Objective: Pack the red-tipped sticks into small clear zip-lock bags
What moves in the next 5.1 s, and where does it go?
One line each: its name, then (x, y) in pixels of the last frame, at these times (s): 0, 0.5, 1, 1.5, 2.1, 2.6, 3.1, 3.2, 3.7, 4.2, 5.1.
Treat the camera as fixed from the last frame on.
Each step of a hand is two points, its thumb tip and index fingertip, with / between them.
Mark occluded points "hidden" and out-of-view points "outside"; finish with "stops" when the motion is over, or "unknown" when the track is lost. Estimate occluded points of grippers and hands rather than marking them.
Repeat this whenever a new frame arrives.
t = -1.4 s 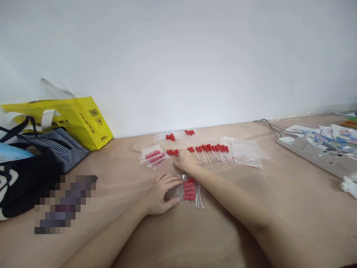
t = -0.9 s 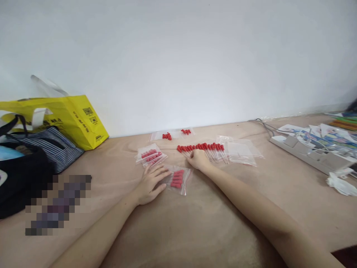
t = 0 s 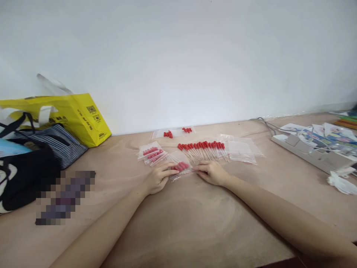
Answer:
clear zip-lock bag filled with red-tipped sticks: (178, 167) (179, 164) (179, 162) (179, 161) (179, 161) (180, 163) (178, 161) (177, 161) (179, 163) (178, 164) (163, 146)
left hand: (167, 173)/(180, 174) (176, 182)/(179, 173) (183, 176)/(185, 171) (184, 173)/(186, 174) (179, 173)/(182, 173) (172, 173)/(174, 174) (172, 173)/(174, 174) (172, 173)/(173, 174) (171, 173)/(173, 175) (173, 175)/(173, 177) (163, 147)/(162, 145)
right hand: (199, 172)/(192, 170) (192, 168)/(190, 169) (193, 170)/(193, 172) (191, 170)/(193, 173) (191, 170)/(192, 173) (190, 169)/(194, 172) (176, 173)/(179, 174) (175, 172)/(178, 174) (192, 168)/(194, 170) (190, 170)/(192, 172) (189, 176)/(190, 176)

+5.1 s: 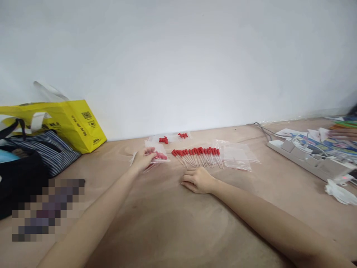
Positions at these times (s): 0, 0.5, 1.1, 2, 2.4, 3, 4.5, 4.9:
stack of empty clear zip-lock bags: (239, 156) (239, 156) (238, 157) (244, 160) (245, 162) (248, 167) stops
clear zip-lock bag: hidden hidden hidden (236, 155) (232, 156) (236, 159) (180, 196) (178, 196)
left hand: (158, 154)/(157, 151) (164, 160)/(162, 154) (153, 162)/(155, 158) (159, 177)/(162, 177) (159, 178)/(162, 178) (160, 178)/(163, 178) (173, 209)/(179, 186) (170, 207)/(176, 184)
right hand: (183, 185)/(184, 184) (183, 184)/(184, 184) (236, 156)/(243, 155) (243, 163)/(251, 160) unknown

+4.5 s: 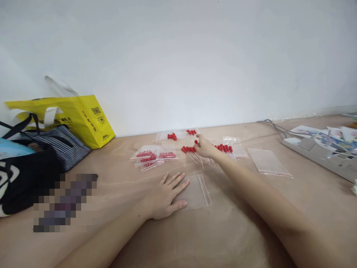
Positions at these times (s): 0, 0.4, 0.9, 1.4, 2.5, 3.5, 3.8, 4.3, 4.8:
red-tipped stick: hidden (217, 168) (210, 172) (199, 181) (191, 190) (186, 189) (187, 191) (190, 189) (190, 188)
left hand: (187, 204)/(191, 182) (184, 203)/(189, 179) (187, 204)/(189, 180) (186, 202)/(188, 179) (187, 205)/(193, 182) (186, 194)/(192, 182) (185, 196)/(192, 182) (182, 197)/(187, 184) (182, 197)/(187, 184)

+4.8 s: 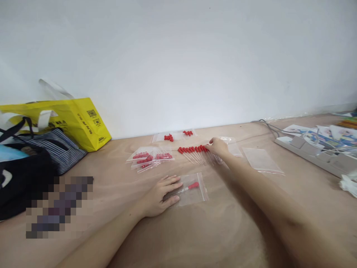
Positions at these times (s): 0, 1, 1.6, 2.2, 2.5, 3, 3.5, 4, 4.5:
red-tipped stick: (186, 189) (185, 187) (184, 187) (183, 186) (183, 186) (181, 187) (179, 188) stops
red-tipped stick: (213, 152) (212, 166) (195, 181) (186, 189) (185, 188) (184, 187) (181, 191) stops
left hand: (178, 198)/(184, 185) (179, 195)/(184, 182) (178, 201)/(181, 177) (178, 200)/(182, 176) unknown
right hand: (207, 146)/(210, 145) (215, 151)/(215, 151) (202, 174)/(204, 172) (197, 185)/(196, 186) (195, 183)/(196, 182) (194, 178)/(190, 179) (192, 184)/(188, 178) (194, 183)/(191, 180) (188, 157)/(189, 157)

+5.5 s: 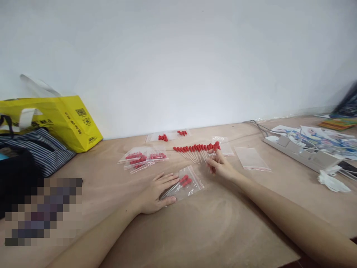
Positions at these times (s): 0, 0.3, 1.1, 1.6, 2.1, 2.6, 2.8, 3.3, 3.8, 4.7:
red-tipped stick: (214, 155) (208, 162) (203, 172) (189, 180) (181, 188) stops
red-tipped stick: hidden hidden hidden hidden hidden hidden (217, 153) (221, 154) (207, 162) (196, 171)
right hand: (207, 159)/(208, 154) (205, 157)/(207, 161) (204, 162)/(206, 158) (196, 175)/(198, 170) (190, 185)/(192, 183) (191, 178)/(192, 179) (211, 156)/(211, 156) (219, 152)/(220, 151) (209, 157)/(209, 147) (199, 164)/(202, 162)

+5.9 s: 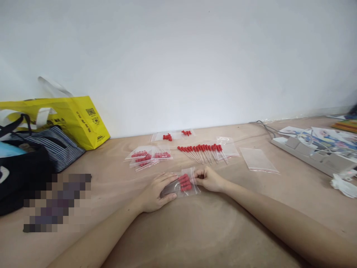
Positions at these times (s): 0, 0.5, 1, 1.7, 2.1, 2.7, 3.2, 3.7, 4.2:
red-tipped stick: hidden (225, 154) (219, 158) (208, 166) (201, 165) (186, 171) (187, 173) (182, 175) (180, 176)
left hand: (176, 195)/(180, 178) (175, 192)/(178, 177) (174, 190)/(179, 178) (175, 192)/(180, 177) (175, 193)/(180, 178) (174, 193)/(180, 175) (174, 193)/(180, 173) (173, 192)/(178, 172) (174, 193)/(176, 172)
right hand: (190, 180)/(191, 183) (223, 151)/(225, 150) unknown

